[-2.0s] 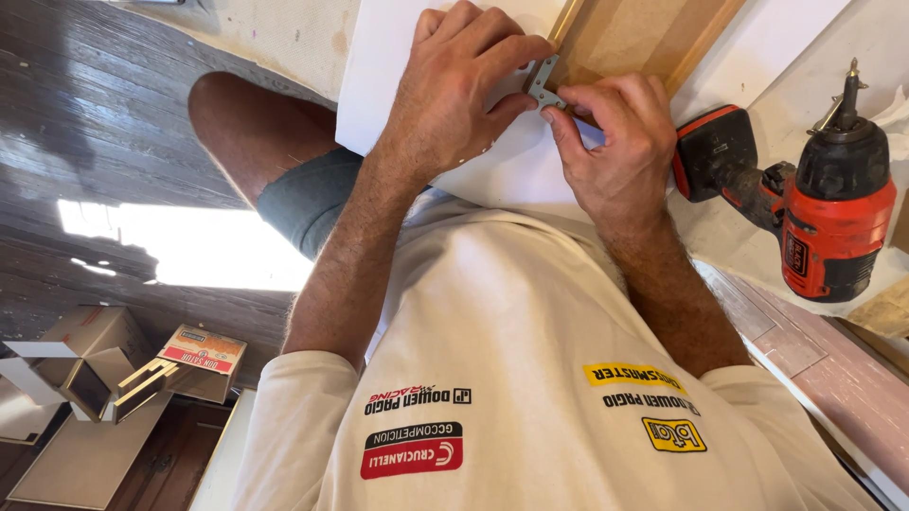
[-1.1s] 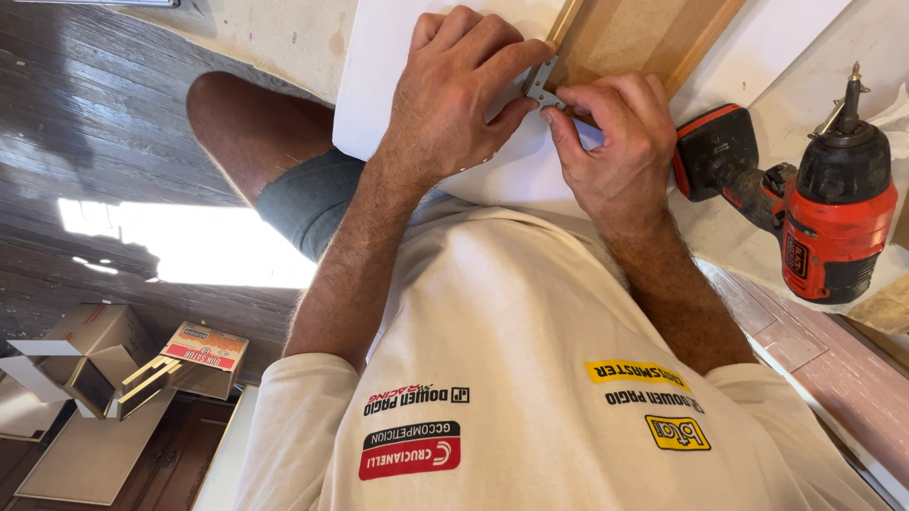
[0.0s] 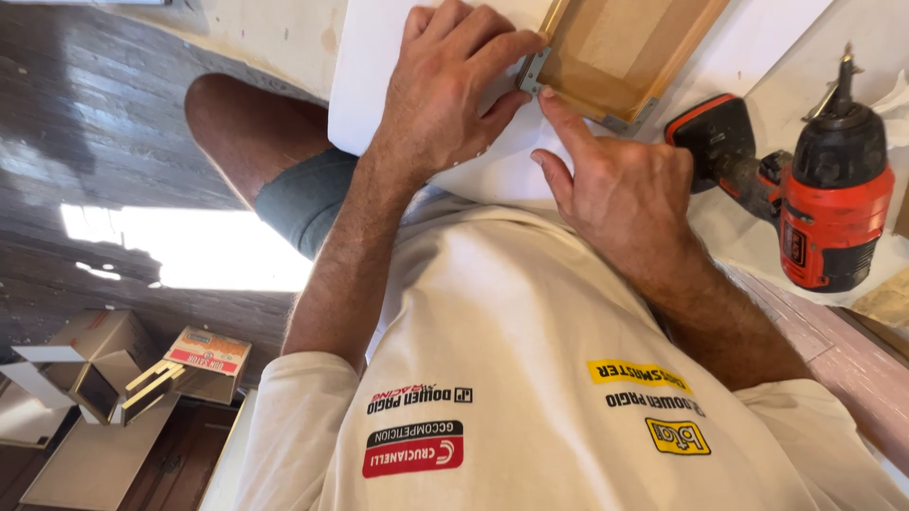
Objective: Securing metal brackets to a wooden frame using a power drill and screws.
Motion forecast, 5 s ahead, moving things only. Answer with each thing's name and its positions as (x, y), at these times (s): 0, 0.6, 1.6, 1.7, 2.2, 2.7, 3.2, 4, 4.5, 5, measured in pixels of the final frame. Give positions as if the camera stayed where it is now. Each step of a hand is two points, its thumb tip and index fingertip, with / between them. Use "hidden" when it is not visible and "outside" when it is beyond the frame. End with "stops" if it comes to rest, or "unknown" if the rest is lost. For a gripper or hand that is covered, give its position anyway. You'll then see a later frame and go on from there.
red and black cordless drill: (815, 193) (815, 193) (815, 193) (815, 193) (812, 182) (743, 145) (654, 117) (645, 112) (646, 113) (627, 115)
L-shaped metal corner bracket: (531, 80) (537, 54) stops
left hand: (528, 99)/(537, 44) (533, 75)/(494, 87) (490, 129)/(513, 95) (492, 126)/(513, 102) (487, 143)/(498, 142) (489, 144)/(498, 125) (483, 150)/(512, 93) (486, 148)/(514, 96) (483, 147)/(511, 95) (482, 146)/(508, 86)
right hand: (539, 156)/(549, 100) (545, 146)/(548, 96) (548, 185)/(559, 161) (577, 229)/(607, 241) (730, 193)/(766, 152) (697, 162)/(759, 166) (649, 151)/(670, 152) (641, 149)/(657, 142) (641, 147)/(661, 146) (633, 155)/(651, 140)

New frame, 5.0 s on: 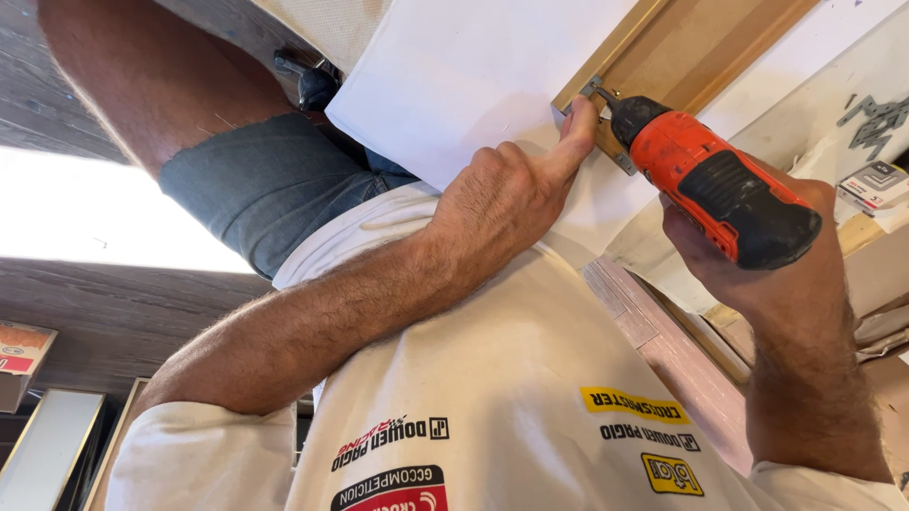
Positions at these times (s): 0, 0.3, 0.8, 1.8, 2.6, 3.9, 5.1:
red and black cordless drill: (714, 182) (714, 180) (709, 173) (830, 176) (763, 201) (691, 262) (711, 237)
left hand: (527, 166)/(562, 112) (525, 165)/(551, 123) (523, 165)/(540, 132) (560, 144)/(568, 136) (563, 95)/(566, 110) (571, 207)/(571, 201) (605, 147)/(607, 123)
right hand: (673, 205)/(691, 195) (675, 201)/(693, 192) (673, 195)/(687, 177) (789, 212)/(779, 191) (703, 203)/(702, 209) (641, 277)/(656, 263) (658, 240)/(672, 236)

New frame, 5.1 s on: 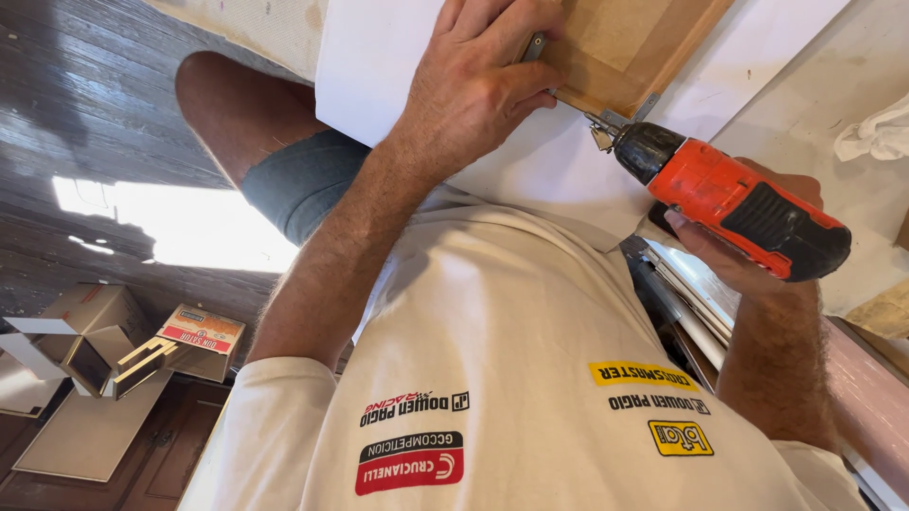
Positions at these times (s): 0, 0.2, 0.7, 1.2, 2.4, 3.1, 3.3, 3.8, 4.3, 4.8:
red and black cordless drill: (727, 199) (724, 207) (651, 242) (656, 238) (652, 241) (669, 229) (711, 211) (723, 187) (701, 177) (648, 185)
small metal screw: hidden hidden (546, 159) (534, 149) (531, 140) (526, 150) (525, 152) (532, 131) (568, 85) (542, 78)
left hand: (567, 108)/(548, 80) (558, 120)/(545, 90) (543, 153)/(542, 158) (524, 152)/(528, 152) (524, 131)/(522, 141) (516, 141)/(524, 150) (518, 151)/(528, 153) (518, 124)/(527, 122) (549, 84)/(513, 23) (528, 92)/(512, 33)
right hand: (675, 210)/(694, 205) (665, 219)/(686, 208) (643, 214)/(634, 208) (656, 209)/(637, 202) (644, 212)/(637, 208) (631, 226)/(649, 212) (653, 234)/(663, 235) (667, 220)/(653, 195) (651, 199)/(670, 176) (648, 182)/(643, 163)

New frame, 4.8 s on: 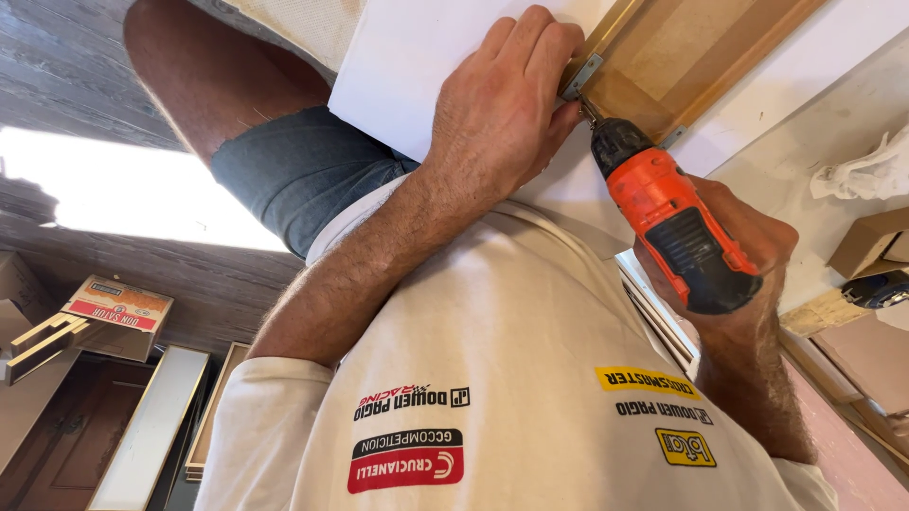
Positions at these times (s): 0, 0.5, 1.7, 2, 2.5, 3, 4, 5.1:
red and black cordless drill: (670, 217) (665, 210) (666, 210) (669, 209) (661, 213) (647, 216) (661, 210) (678, 202)
small metal screw: (582, 101) (580, 94) (578, 95) (578, 95) (575, 92) (575, 88) stops
left hand: (564, 112)/(568, 55) (560, 101)/(558, 63) (557, 104)/(557, 61) (559, 107)/(557, 61) (555, 98)/(556, 60) stops
right hand: (669, 214)/(668, 196) (660, 213)/(663, 184) (654, 219)/(662, 184) (652, 224)/(663, 183) (642, 223)/(659, 182) (665, 216)/(655, 185) (652, 214)/(659, 182) (655, 215)/(671, 190)

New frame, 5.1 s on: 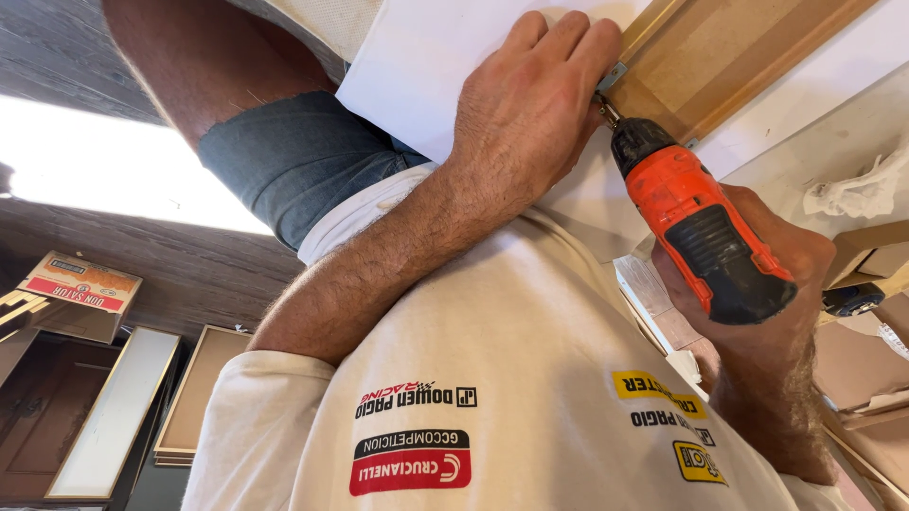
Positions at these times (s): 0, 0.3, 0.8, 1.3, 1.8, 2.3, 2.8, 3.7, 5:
red and black cordless drill: (696, 220) (695, 221) (687, 223) (683, 225) (679, 227) (677, 225) (676, 226) (673, 228) (765, 227)
small metal screw: (598, 98) (602, 105) (602, 105) (607, 100) (607, 102) (606, 93) (609, 100) (609, 97) (639, 143)
left hand: (582, 101)/(596, 62) (588, 83)/(607, 68) (590, 80)/(594, 87) (591, 95)/(592, 86) (589, 96)/(591, 92) (584, 101)/(589, 80) (594, 91)/(592, 91) (580, 94)/(587, 86) (652, 152)/(648, 128)
right hand: (672, 231)/(689, 208) (683, 229)/(694, 207) (681, 214)/(686, 208) (699, 217)/(683, 197) (711, 219)/(682, 197) (722, 227)/(678, 197) (728, 235)/(687, 212) (715, 231)/(681, 203) (702, 248)/(685, 219)

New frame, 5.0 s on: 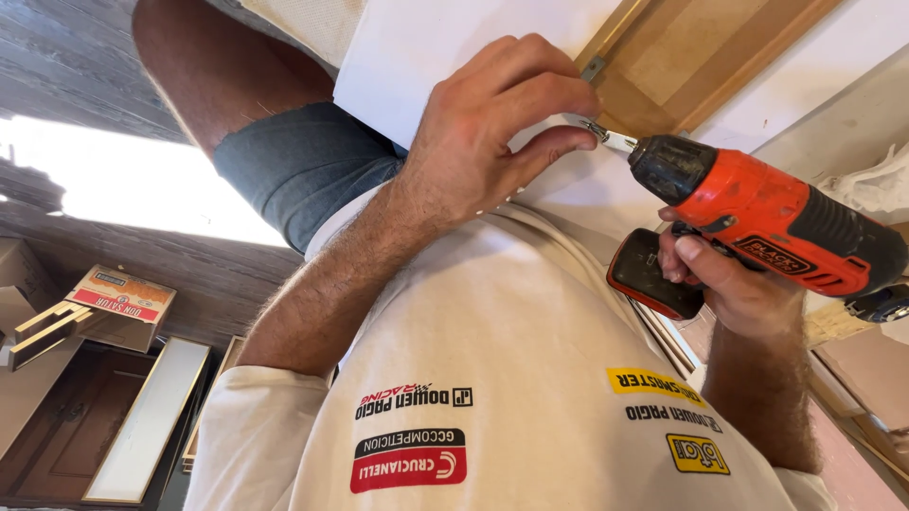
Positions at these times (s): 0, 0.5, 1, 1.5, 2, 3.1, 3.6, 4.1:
red and black cordless drill: (753, 216) (747, 220) (746, 221) (734, 220) (664, 221) (654, 216) (658, 213) (675, 206)
small metal screw: (588, 125) (618, 137) (596, 124) (590, 115) (578, 96) (577, 87) (572, 83) (570, 83)
left hand: (602, 133)/(597, 110) (609, 128)/(609, 137) (596, 130)/(593, 91) (586, 113)/(580, 73) (584, 114)/(596, 54) (579, 97)/(579, 58) (577, 97)/(576, 58) (575, 90)/(575, 54)
right hand: (689, 240)/(672, 212) (679, 237)/(667, 209) (683, 236)/(670, 209) (668, 232)/(671, 224) (664, 225)/(662, 209) (658, 213)/(653, 192) (637, 230)/(653, 190) (657, 216)/(669, 210)

